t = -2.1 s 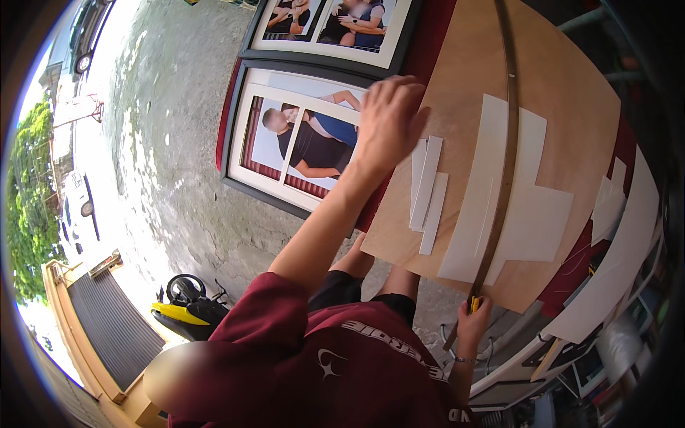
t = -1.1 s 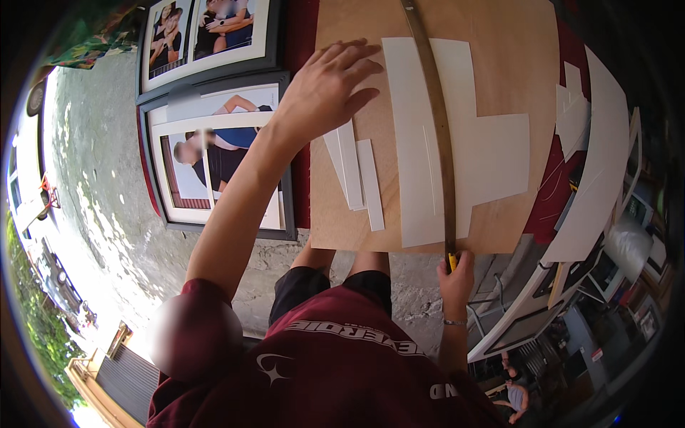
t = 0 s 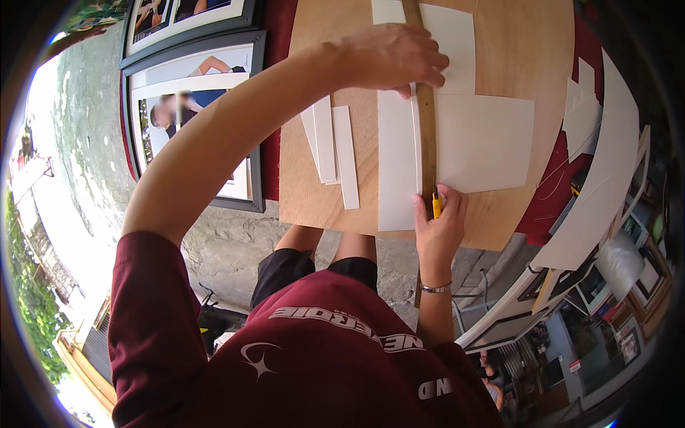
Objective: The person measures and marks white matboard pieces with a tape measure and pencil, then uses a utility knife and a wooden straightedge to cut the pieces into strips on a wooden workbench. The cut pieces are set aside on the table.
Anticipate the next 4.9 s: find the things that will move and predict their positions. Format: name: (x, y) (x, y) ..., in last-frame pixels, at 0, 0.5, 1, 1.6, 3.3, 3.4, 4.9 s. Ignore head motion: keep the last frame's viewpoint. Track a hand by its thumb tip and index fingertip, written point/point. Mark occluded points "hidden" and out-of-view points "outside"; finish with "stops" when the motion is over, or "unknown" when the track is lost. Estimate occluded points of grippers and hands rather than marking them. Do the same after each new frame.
left hand: (406, 91)/(433, 82) (411, 91)/(406, 91) (410, 102)/(413, 95) (427, 74)/(435, 56) (394, 140)/(389, 92) (393, 135)/(390, 86) (419, 138)/(411, 61)

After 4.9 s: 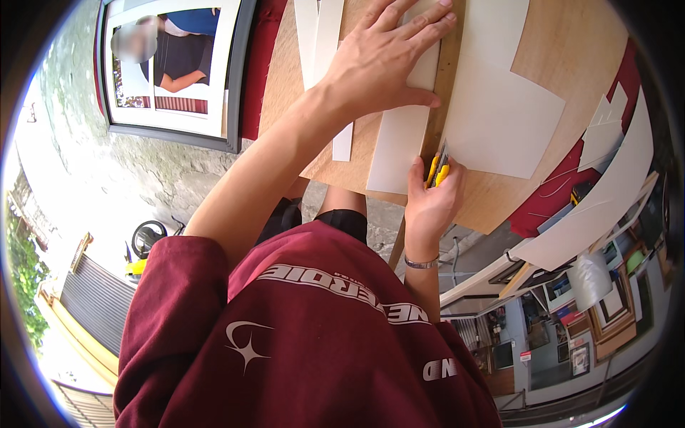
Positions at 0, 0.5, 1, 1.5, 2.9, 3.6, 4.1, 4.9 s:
long wooden straightedge: (444, 77) (443, 77) (435, 100) (432, 92) (438, 63) (435, 66) (432, 83) (484, 104)
yellow utility knife: (439, 170) (439, 170) (478, 178) (467, 94) (455, 108) (437, 175) (441, 208) (471, 231)
left hand: (434, 99)/(448, 14) (434, 96)/(449, 14) (437, 115)/(459, 38) (425, 107)/(448, 35) (427, 106)/(445, 34) (428, 106)/(444, 32) (427, 102)/(447, 28) (405, 121)/(433, 105)
right hand: (417, 159)/(438, 156) (417, 158)/(439, 157) (477, 169)/(486, 154) (462, 80)/(466, 60) (449, 108)/(456, 79) (430, 176)/(441, 146) (425, 207)/(437, 197) (464, 219)/(478, 220)

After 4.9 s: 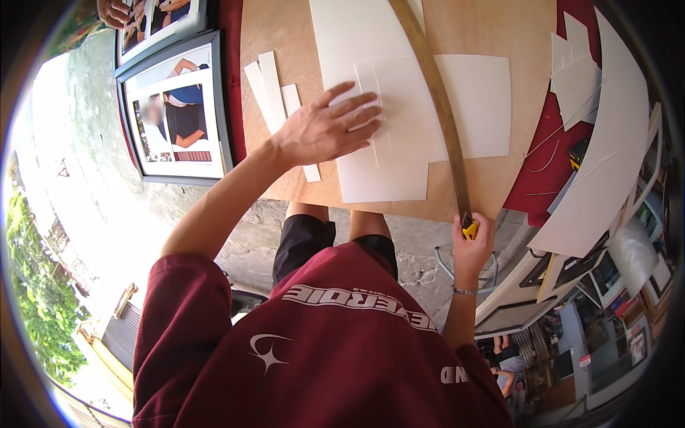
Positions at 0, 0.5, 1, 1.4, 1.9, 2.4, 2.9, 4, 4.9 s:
long wooden straightedge: (441, 98) (442, 98) (442, 98) (442, 98) (446, 103) (390, 106) (395, 105) stops
yellow utility knife: (470, 228) (369, 196) (377, 197) (374, 196) (465, 210) (412, 216) (408, 169) (412, 173) (412, 183)
narrow white matboard strip: (369, 116) (379, 132) (354, 143) (333, 150) (309, 127) stops
left hand: (362, 135)/(378, 114) (369, 102)/(371, 75) (333, 160)/(330, 130) (269, 157)/(264, 135) (339, 93)/(349, 70) (372, 68)/(391, 53) (376, 60)/(387, 58) (382, 63)/(391, 58) (387, 32)/outside
right hand: (460, 218)/(474, 216) (362, 204)/(394, 157) (369, 191)/(381, 171) (351, 191)/(366, 184) (453, 199)/(473, 193) (401, 215)/(417, 201) (396, 168)/(414, 153) (397, 170)/(414, 155) (396, 180)/(415, 165)

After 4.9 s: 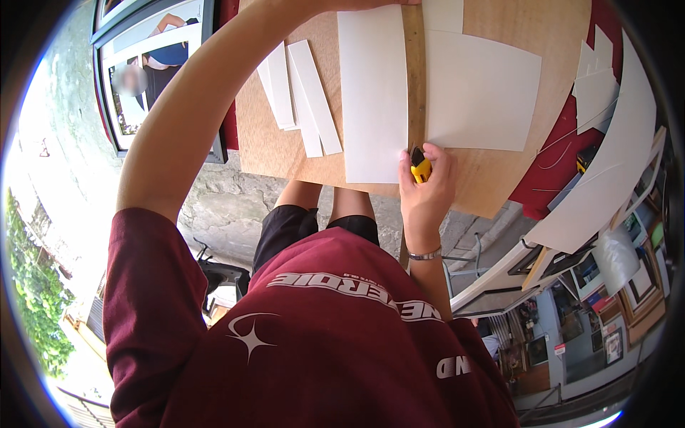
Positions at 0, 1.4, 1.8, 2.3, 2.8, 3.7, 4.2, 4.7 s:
long wooden straightedge: (415, 77) (414, 66) (414, 65) (415, 66) (413, 65) (443, 73) (457, 78) (532, 84)
yellow utility knife: (421, 166) (439, 66) (439, 67) (437, 59) (436, 109) (443, 185) (466, 226) (478, 198)
left hand: (415, 1)/outside (414, 110)/(410, 35) (411, 108)/(411, 35) (408, 105)/(410, 35) (411, 112)/(408, 36) unknown
right hand: (403, 161)/(426, 147) (433, 53)/(434, 27) (432, 57)/(433, 31) (431, 57)/(435, 30) (428, 109)/(435, 80) (426, 188)/(441, 168) (455, 219)/(470, 214) (469, 184)/(479, 178)

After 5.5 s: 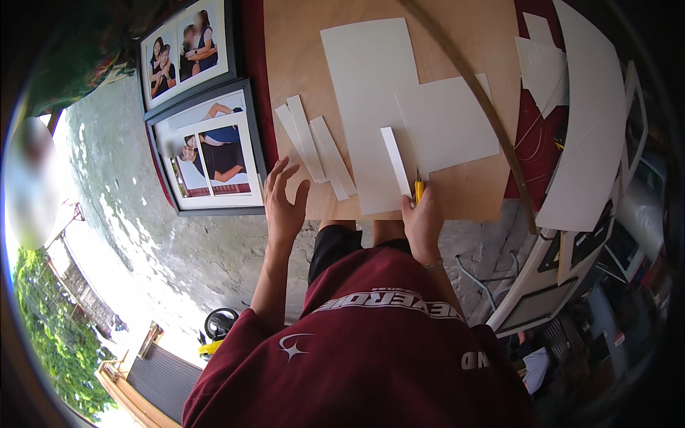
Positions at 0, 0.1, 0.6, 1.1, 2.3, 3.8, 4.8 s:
long wooden straightedge: (478, 91) (478, 91) (478, 91) (447, 66) (523, 93) stops
yellow utility knife: (418, 189) (416, 189) (466, 188) (509, 189) (532, 221) (598, 169) (508, 49)
small rectangular white matboard: (449, 125) (449, 125) (449, 125) (452, 126) (446, 143) (450, 132) (458, 144)
narrow white matboard strip: (396, 162) (396, 161) (342, 157) stops
large white matboard sheet: (592, 123) (592, 123) (592, 123) (592, 123) (592, 123) (601, 125) (617, 142)
left hand: (306, 183)/(297, 166) (301, 182)/(291, 166) (274, 163)/(263, 146) (429, 127)/(415, 77) (421, 144)/(412, 98) (508, 120)/(503, 110) (451, 146)/(437, 103)
right hand: (406, 196)/(418, 188) (404, 196)/(415, 191) (459, 188)/(468, 188) (507, 198)/(519, 191) (540, 211)/(545, 217) (593, 165)/(597, 172) (515, 49)/(519, 49)

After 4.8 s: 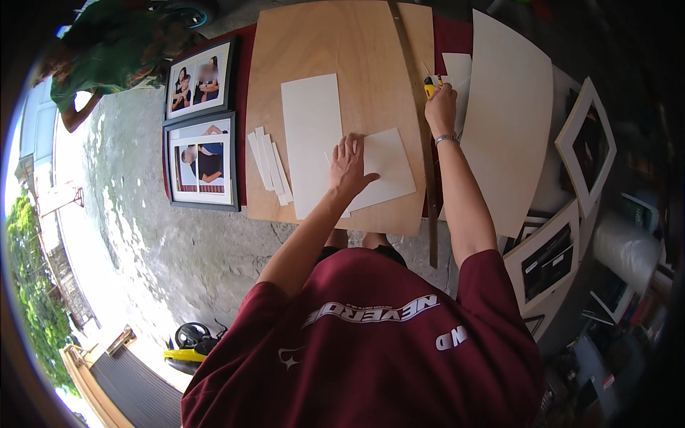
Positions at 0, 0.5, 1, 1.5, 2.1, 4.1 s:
yellow utility knife: (430, 88) (436, 105) stops
small rectangular white matboard: (377, 169) (380, 172) (382, 188) (385, 202) (364, 183) (383, 190)
large white matboard sheet: (508, 123) (508, 123) (508, 123) (508, 123) (508, 123) (503, 138)
yellow pencil: hidden hidden hidden hidden (430, 235) (469, 244)
left hand: (375, 172)/(360, 137) (378, 176)/(363, 141) (370, 179)/(362, 157) (372, 180)/(369, 172) (334, 169)/(334, 166) (375, 222)/(378, 216)
right hand: (433, 86)/(441, 87) (429, 234)/(433, 230) (411, 224)/(422, 222) (420, 221)/(425, 224) (421, 220)/(424, 220) (490, 226)/(483, 222)

